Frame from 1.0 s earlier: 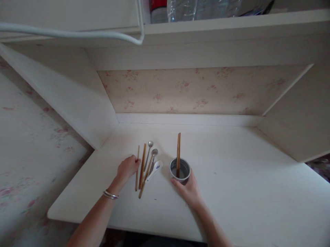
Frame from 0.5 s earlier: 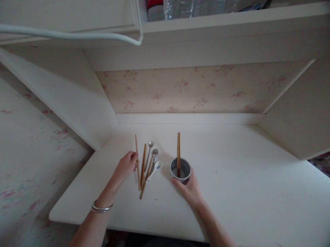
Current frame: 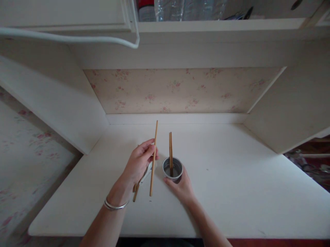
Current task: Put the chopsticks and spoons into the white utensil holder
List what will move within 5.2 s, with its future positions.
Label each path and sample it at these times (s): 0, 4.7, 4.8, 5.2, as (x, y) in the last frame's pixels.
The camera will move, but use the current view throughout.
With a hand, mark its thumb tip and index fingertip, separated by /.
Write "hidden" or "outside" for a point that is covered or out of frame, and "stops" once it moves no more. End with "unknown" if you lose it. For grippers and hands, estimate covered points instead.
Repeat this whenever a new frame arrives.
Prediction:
dark wooden chopstick: hidden (153, 147) (175, 142) (183, 143)
right hand: (166, 179)/(175, 161) (152, 156)/(158, 144) (169, 150)/(175, 140) (181, 145)/(179, 148)

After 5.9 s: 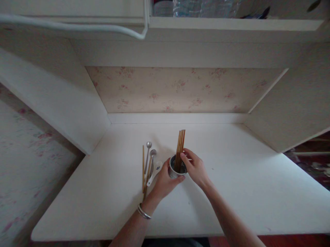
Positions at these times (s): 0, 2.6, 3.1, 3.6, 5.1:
light wooden chopstick: (143, 168) (170, 141) (177, 148) hidden hidden
left hand: (184, 178)/(175, 158) (172, 140)/(171, 137) (177, 153)/(179, 151) (190, 177)/(171, 154) (186, 179)/(174, 159)

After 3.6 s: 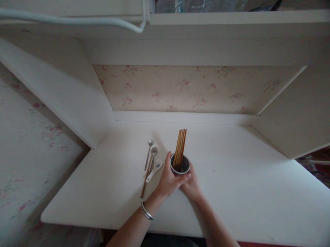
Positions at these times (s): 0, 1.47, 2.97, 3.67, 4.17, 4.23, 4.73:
light wooden chopstick: (147, 176) (141, 177) (185, 144) (186, 152) (189, 150) (189, 149) (184, 150)
left hand: (188, 177)/(171, 153) (185, 178)/(174, 158) (186, 179)/(179, 159) stops
right hand: (174, 174)/(181, 157) (147, 164)/(149, 163) (185, 148)/(183, 143) (186, 154)/(184, 154) (189, 152)/(186, 152) (188, 152)/(185, 152) (183, 160)/(184, 152)

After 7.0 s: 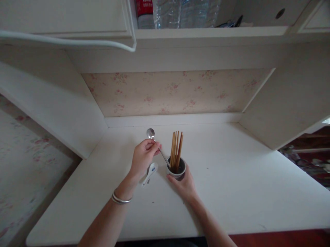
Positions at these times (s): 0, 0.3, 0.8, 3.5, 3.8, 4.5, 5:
long thin metal spoon: (159, 148) (165, 150) (168, 151) stops
wide metal spoon: (148, 161) (148, 161) (148, 161) (188, 153) (182, 158) stops
left hand: (160, 143)/(158, 144) (168, 151)/(167, 152) (174, 165)/(172, 156) (182, 176)/(174, 159) (182, 175)/(175, 158) (173, 182)/(169, 169) (148, 167)/(148, 171)
right hand: (169, 176)/(179, 160) (169, 176)/(179, 160) (169, 175)/(178, 160) (185, 154)/(184, 158) (179, 162)/(183, 157) (170, 171)/(176, 161) (170, 172)/(177, 160)

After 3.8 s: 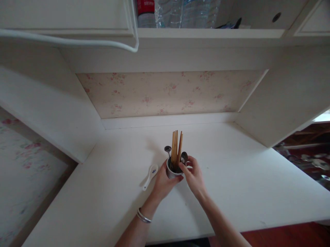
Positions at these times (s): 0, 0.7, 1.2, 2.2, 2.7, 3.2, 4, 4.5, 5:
white utensil holder: (175, 169) (178, 167) (179, 167) (180, 168) (180, 168) (180, 168) hidden hidden (213, 146)
wide metal spoon: (184, 159) (224, 138) stops
white ceramic spoon: (151, 176) (151, 176) (151, 174) (163, 151) (175, 161) (214, 139) stops
left hand: (184, 177)/(176, 159) (175, 183)/(170, 170) (149, 169)/(148, 173) (157, 145)/(155, 156) (173, 160)/(171, 166) (163, 165)/(163, 170) (161, 172)/(153, 182) stops
right hand: (181, 163)/(183, 158) (171, 173)/(177, 162) stops

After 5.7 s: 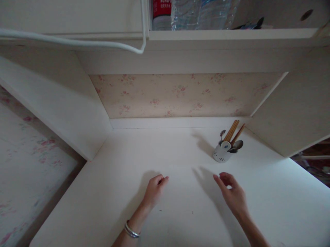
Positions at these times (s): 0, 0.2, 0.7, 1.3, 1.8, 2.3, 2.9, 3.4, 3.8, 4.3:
right hand: (215, 176)/(219, 176) (188, 178)/(190, 185) (168, 179)/(170, 190) stops

